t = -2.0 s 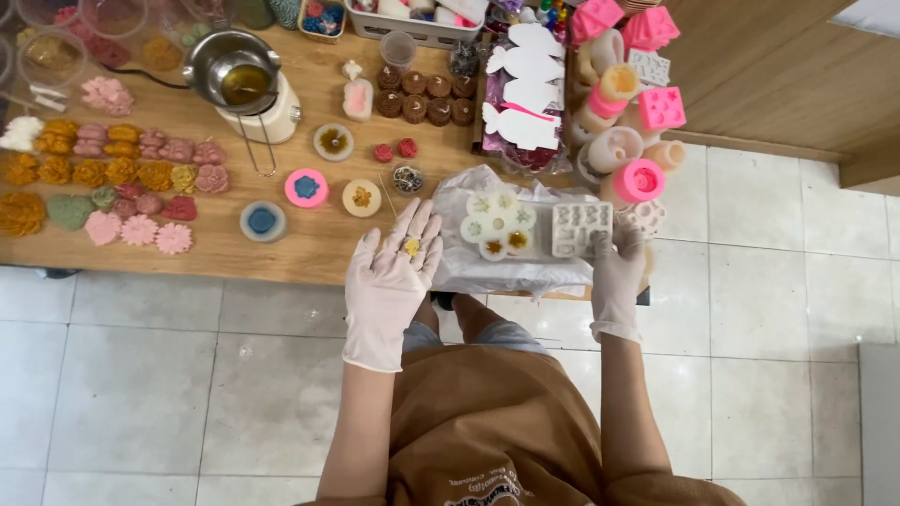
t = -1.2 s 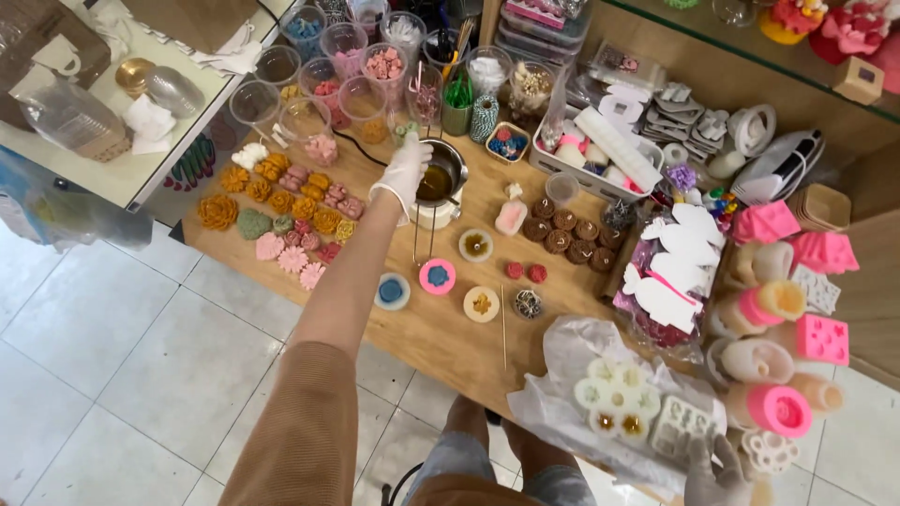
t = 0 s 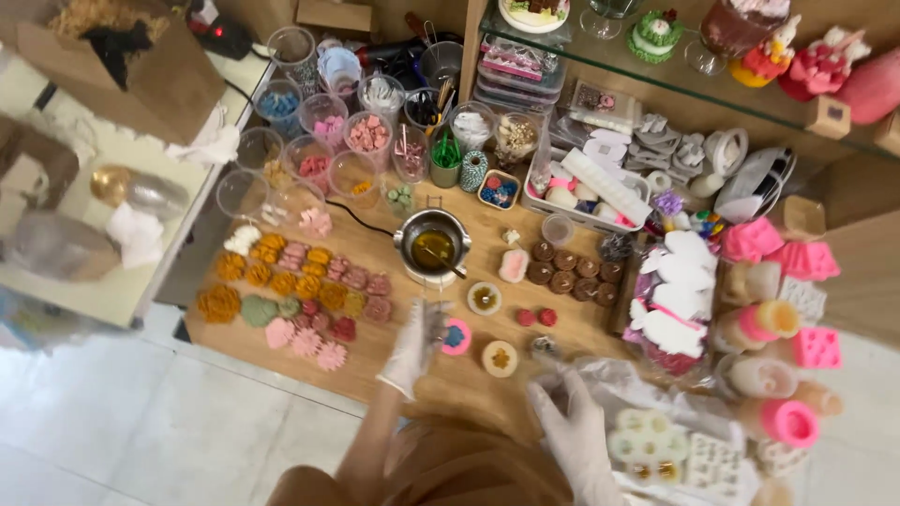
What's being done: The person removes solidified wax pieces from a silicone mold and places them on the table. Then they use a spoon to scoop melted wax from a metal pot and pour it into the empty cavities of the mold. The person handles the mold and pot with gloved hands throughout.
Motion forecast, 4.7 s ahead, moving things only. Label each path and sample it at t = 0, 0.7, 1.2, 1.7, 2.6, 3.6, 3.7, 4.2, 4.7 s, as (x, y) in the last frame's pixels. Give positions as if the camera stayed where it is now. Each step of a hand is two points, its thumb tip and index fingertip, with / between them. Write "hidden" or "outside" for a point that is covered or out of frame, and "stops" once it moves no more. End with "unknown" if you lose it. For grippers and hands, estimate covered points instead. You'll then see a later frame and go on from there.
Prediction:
metal melting pot: (433, 243) (562, 307) (717, 438) (758, 442) (759, 441) (725, 410) stops
long gold spoon: (449, 263) (548, 345) (728, 469) (736, 476) (718, 480) (706, 500) (704, 500) (712, 500) (723, 499)
left hand: (418, 302)/(449, 308) (503, 373)/(499, 384) (636, 501)/(624, 493) (670, 488)/(652, 483) (661, 465)/(652, 455) (640, 443)/(630, 436) (640, 442)/(631, 435) (636, 442)/(620, 439) (636, 442)/(620, 438)
right hand: (535, 391)/(544, 363) (557, 371)/(570, 360) outside outside outside outside outside outside outside

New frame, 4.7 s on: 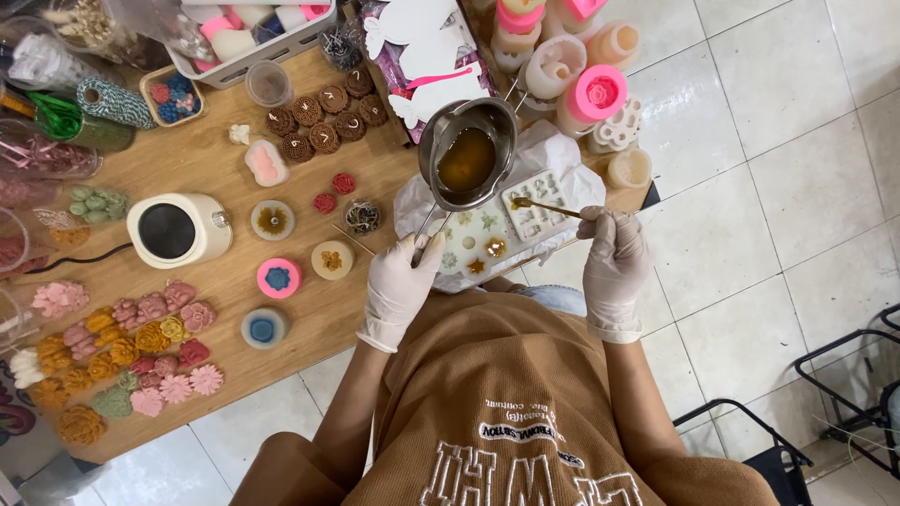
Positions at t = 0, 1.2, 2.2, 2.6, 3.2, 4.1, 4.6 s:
metal melting pot: (467, 153) (498, 163) (473, 154) (473, 153) (476, 155) (500, 164) (482, 158)
long gold spoon: (553, 208) (545, 185) (560, 198) (556, 198) (561, 198) (551, 187) (563, 198)
right hand: (604, 216)/(590, 214) (611, 180)/(587, 182) (628, 199)/(604, 200) (611, 207)/(595, 204) (630, 202)/(606, 202) (620, 185)/(595, 185) (632, 197)/(608, 199)

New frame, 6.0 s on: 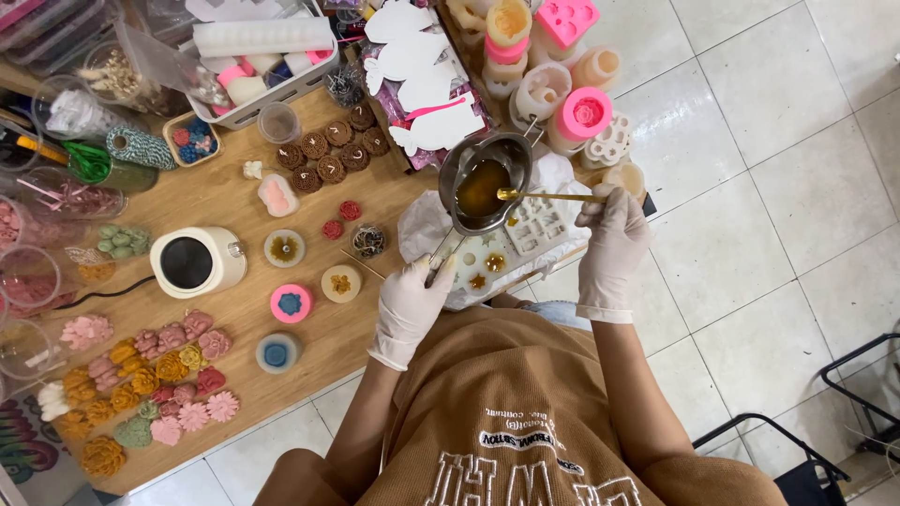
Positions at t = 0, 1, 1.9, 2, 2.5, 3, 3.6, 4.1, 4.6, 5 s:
metal melting pot: (485, 181) (509, 182) (489, 179) (489, 180) (492, 180) (498, 182) (521, 188) (509, 188) (490, 181) (489, 181)
long gold spoon: (548, 195) (566, 204) (579, 215) (580, 215) (574, 216) (586, 209) (567, 206) (574, 208) stops
left hand: (452, 263)/(440, 267) (469, 260)/(459, 259) (454, 257)/(440, 265) (455, 258)/(441, 265) (456, 258)/(445, 260) (461, 262)/(449, 262) (475, 266)/(460, 267) (469, 264)/(456, 265) (453, 258)/(442, 262) (452, 260)/(440, 268)
right hand: (622, 191)/(597, 193) (632, 202)/(607, 204) (644, 217)/(622, 218) (644, 219)/(621, 218) (619, 224)/(605, 223) (655, 213)/(631, 213) (628, 204)/(604, 206) (644, 208)/(618, 212) stops

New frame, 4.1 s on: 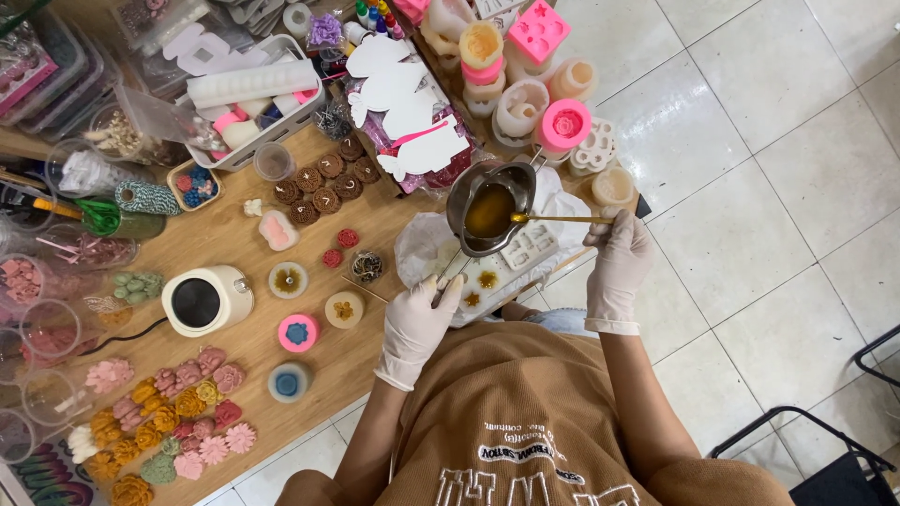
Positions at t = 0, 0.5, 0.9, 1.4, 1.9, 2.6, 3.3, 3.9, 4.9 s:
metal melting pot: (491, 205) (472, 201) (471, 201) (470, 203) (476, 202) (496, 204) (478, 201) (474, 202) (469, 201)
long gold spoon: (560, 218) (566, 217) (564, 216) (558, 218) (571, 212) (553, 213) (570, 223) (567, 223) (523, 204)
right hand: (628, 211)/(603, 217) (634, 213)/(611, 217) (627, 212)/(605, 215) (610, 219)/(594, 219) (639, 209)/(616, 211) (616, 206)/(593, 210) (638, 219)/(615, 222) (632, 219)/(610, 221) (576, 198)/(554, 200)

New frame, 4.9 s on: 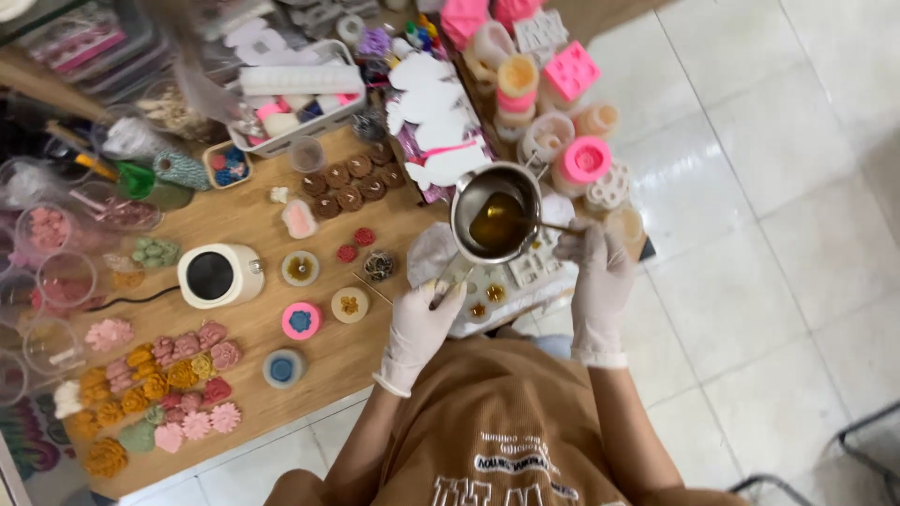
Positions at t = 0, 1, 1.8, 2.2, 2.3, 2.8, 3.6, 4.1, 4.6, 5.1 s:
metal melting pot: (495, 212) (225, 406) (157, 312) (189, 304) stops
long gold spoon: (543, 225) (217, 316) stops
left hand: (463, 289)/(457, 296) (309, 418)/(350, 405) (219, 336)/(249, 339) (229, 328)/(270, 333) (227, 329)/(267, 327) (228, 444)/(228, 417) outside/(340, 501) (413, 330)/(419, 309) (438, 324)/(451, 310) (442, 322)/(448, 309)
right hand: (594, 227)/(573, 225) (433, 322)/(407, 277) (398, 329)/(399, 304) (363, 367)/(367, 341) (357, 372)/(360, 345) (459, 351)/(468, 317) (565, 351)/(572, 329) (516, 339)/(513, 283) (507, 335)/(474, 264) (506, 328)/(472, 266)

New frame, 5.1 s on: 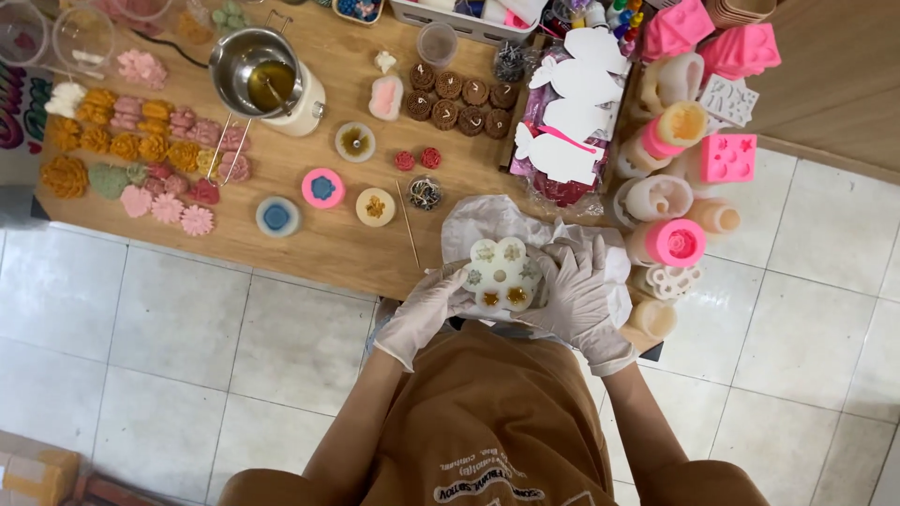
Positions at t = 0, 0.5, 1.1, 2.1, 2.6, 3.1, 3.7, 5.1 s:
flower-shaped silicone mold: (502, 274) (502, 274) (478, 272) (340, 292) (333, 284) (331, 278) (322, 285) (335, 280)
left hand: (461, 271)/(471, 265) (460, 269)/(472, 264) (437, 268)/(453, 265) (309, 299)/(332, 289) (309, 296)/(323, 290) (309, 291)/(320, 286) (299, 301)/(311, 294) (322, 298)/(327, 302)
right hand: (515, 318)/(534, 246) (514, 316)/(534, 247) (490, 313)/(508, 244) (359, 326)/(355, 263) (349, 309)/(339, 256) (348, 305)/(339, 252) (344, 307)/(331, 255) (356, 294)/(333, 250)

